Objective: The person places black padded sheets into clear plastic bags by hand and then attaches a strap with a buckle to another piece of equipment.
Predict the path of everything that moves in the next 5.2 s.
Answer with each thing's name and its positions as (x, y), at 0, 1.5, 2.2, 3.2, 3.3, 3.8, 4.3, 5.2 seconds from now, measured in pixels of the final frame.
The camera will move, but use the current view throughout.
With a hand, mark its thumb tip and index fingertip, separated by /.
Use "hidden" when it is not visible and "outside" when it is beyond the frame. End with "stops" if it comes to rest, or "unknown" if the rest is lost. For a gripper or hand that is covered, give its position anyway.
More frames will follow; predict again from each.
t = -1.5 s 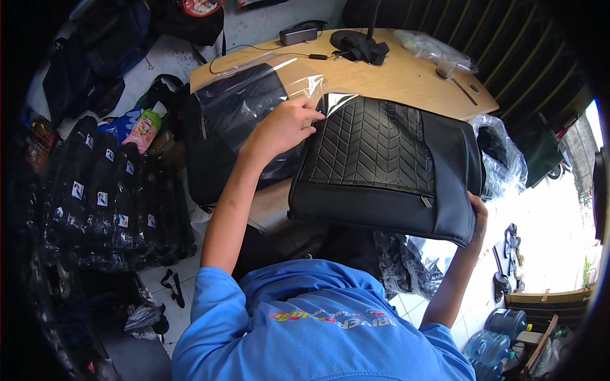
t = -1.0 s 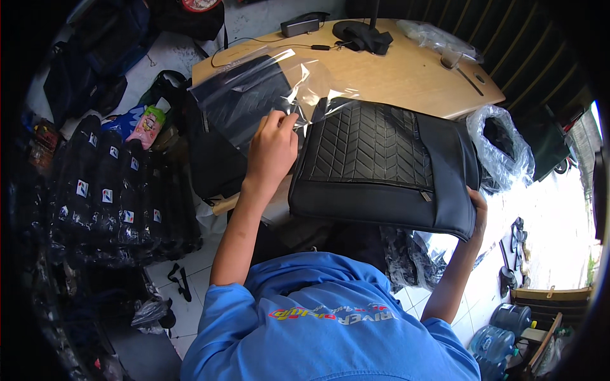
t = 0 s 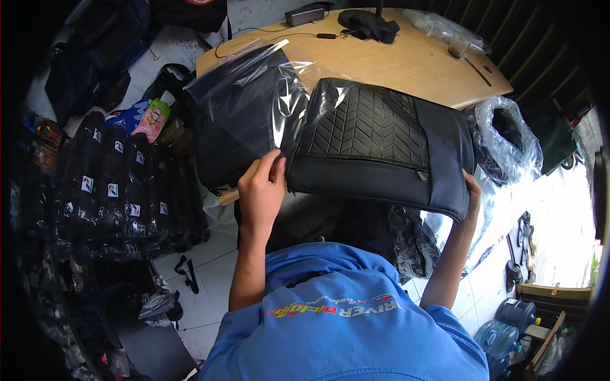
black padded laptop sleeve: (381, 145) (382, 146) (385, 148) (379, 159) (381, 159) (375, 153) (376, 163) (372, 159)
left hand: (281, 160)/(278, 151) (281, 159)/(281, 145) (276, 163)/(274, 146) (269, 166)/(266, 149) (271, 166)/(269, 148) (271, 160)/(265, 146) (284, 167)/(272, 148) (365, 73)/(353, 78)
right hand: (462, 171)/(451, 162) (456, 186)/(447, 179) (463, 187)/(454, 180) (443, 213)/(440, 202) (443, 213)/(440, 202) (443, 206)/(437, 202) (427, 219)/(429, 204) (429, 200)/(424, 186)

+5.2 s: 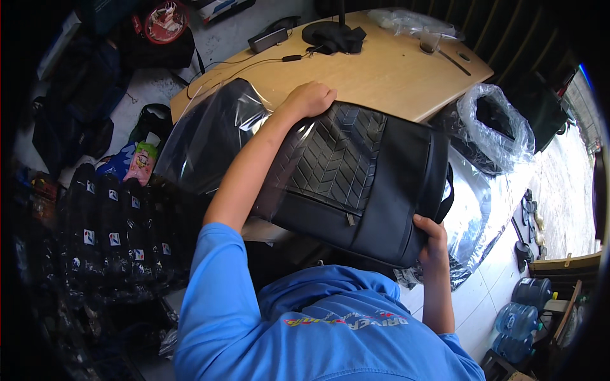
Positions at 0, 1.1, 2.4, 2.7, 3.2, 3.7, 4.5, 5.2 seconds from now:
black padded laptop sleeve: (355, 181) (333, 156) (330, 159) (336, 154) (337, 140) (304, 126) (292, 124) (289, 112)
clear plastic bag: (238, 143) (241, 128) (237, 131) (241, 129) (243, 129) (258, 117) (272, 119) (289, 108)
left hand: (335, 90)/(325, 97) (280, 143)/(278, 142) (254, 182)/(246, 171) (260, 149)/(256, 140) (339, 54)/(326, 64) (351, 41)/(341, 51) (387, 40)/(376, 48) (416, 72)/(400, 79)
right hand: (418, 214)/(412, 198) (386, 194)/(385, 178) (372, 197)/(377, 177) (380, 189)/(381, 171) (391, 173)/(387, 154) (354, 146)/(353, 131) (354, 139)/(350, 132) (353, 122)/(354, 110)

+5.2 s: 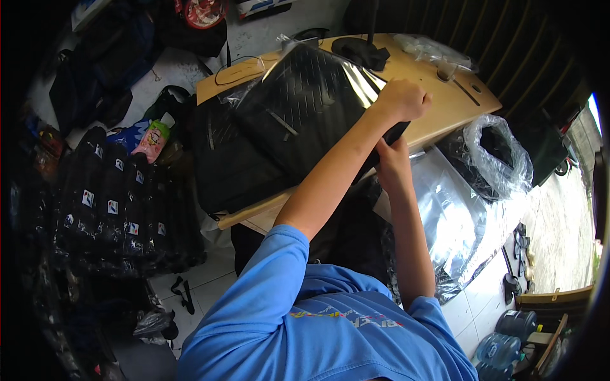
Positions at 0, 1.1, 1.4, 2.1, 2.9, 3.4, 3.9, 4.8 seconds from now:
black padded laptop sleeve: (315, 112) (318, 117) (328, 111) (325, 115) (325, 119) (325, 119) (326, 120) (333, 103)
clear plastic bag: (315, 110) (321, 115) (336, 113) (331, 130) (337, 143) (333, 145) (334, 144) (346, 124)
left hand: (431, 95)/(416, 100) (395, 142)/(395, 136) (421, 146)/(417, 142) (359, 189)/(364, 172) (308, 214)/(310, 208) (309, 228)/(307, 215) (302, 203)/(309, 202) (305, 118)/(316, 121)
right hand: (372, 130)/(373, 120) (376, 140)/(363, 137) (389, 136)/(376, 131) (369, 143)/(360, 141) (424, 137)/(421, 147) (406, 139)/(405, 151) (410, 134)/(405, 149) (410, 114)/(404, 114)

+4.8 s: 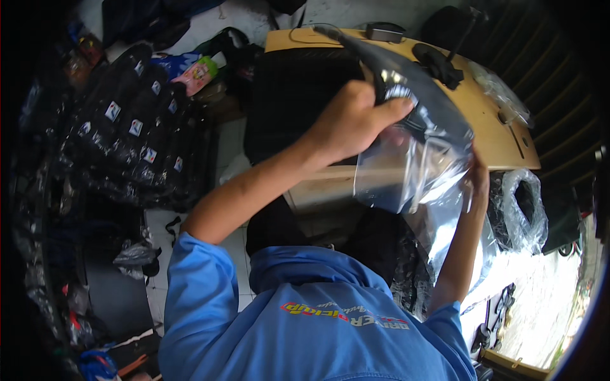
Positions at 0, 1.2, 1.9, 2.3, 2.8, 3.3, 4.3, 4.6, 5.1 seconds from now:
black padded laptop sleeve: (415, 100) (216, 346) (209, 326) (209, 326) hidden hidden hidden hidden hidden
clear plastic bag: (412, 124) (216, 348) (207, 323) (207, 323) hidden hidden hidden hidden hidden
black padded laptop sleeve: (300, 103) (300, 103) (300, 103) (305, 108) (317, 108) (369, 119) (405, 122) stops
black strap with metal clips: (439, 66) (439, 66) (439, 66) (439, 66) (439, 66) (439, 66) (435, 72) (460, 47) (486, 18)
left hand: (405, 103)/(406, 110) (213, 354)/(215, 349) (193, 279)/(198, 275) (262, 163)/(265, 156) (251, 158)/(252, 157) (288, 137)/(286, 131) (304, 151)/(305, 155) (303, 149)/(305, 153) (329, 70)/(332, 73)
right hand: (471, 138)/(464, 136) (397, 83)/(391, 77) (372, 139)/(369, 129) (317, 163)/(320, 148) (315, 163)/(324, 155) (427, 171)/(435, 159) (438, 75)/(445, 72) (470, 33)/(470, 30) unknown

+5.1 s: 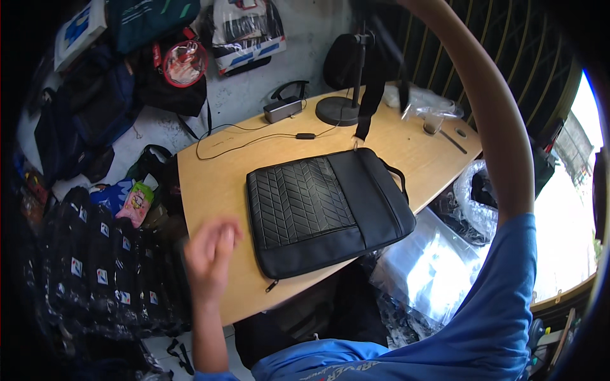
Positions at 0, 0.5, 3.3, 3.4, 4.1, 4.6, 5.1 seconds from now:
black strap with metal clips: (379, 48) (280, 67) (260, 203) (262, 175) (274, 174) (258, 205) (277, 256)
left hand: (229, 226)/(235, 221) (243, 78)/(242, 17) (276, 228)/(282, 202) (278, 236)/(285, 215) (249, 197)/(279, 165) (244, 225)/(250, 170) (309, 267)/(234, 201)
right hand: outside (324, 91)/(293, 64) outside unknown

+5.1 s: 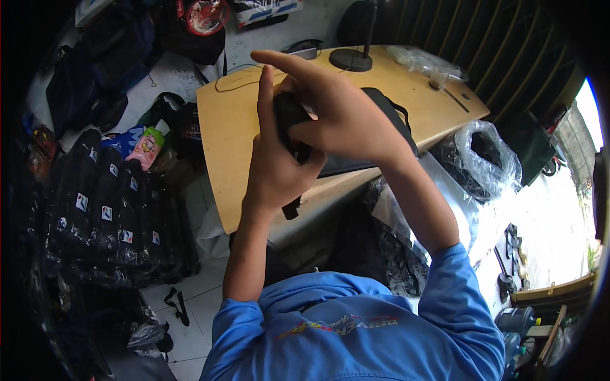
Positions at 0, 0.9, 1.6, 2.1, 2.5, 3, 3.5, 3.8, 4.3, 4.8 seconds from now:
black padded laptop sleeve: (353, 133) (353, 133) (353, 133) (353, 128) (372, 128) (369, 136) (357, 146) stops
black strap with metal clips: (294, 124) (378, 170) (375, 221) (383, 209) (339, 165) hidden hidden hidden hidden hidden
left hand: (320, 141)/(267, 68) (344, 188)/(354, 184) (366, 209)/(370, 192) (328, 168)/(329, 162) (339, 141)/(339, 138) (348, 153)/(347, 149) (416, 145)/(416, 140) (417, 143)/(413, 142) (419, 139)/(418, 139) (395, 174)/(409, 151)
right hand: (296, 126)/(262, 55) (416, 169)/(413, 152) (390, 210)/(372, 204) (392, 199)/(374, 189) (354, 138)/(345, 135) (352, 143)/(350, 141) (422, 159)/(419, 152) (422, 166)/(422, 165) (319, 226)/(324, 223) (409, 226)/(425, 214)

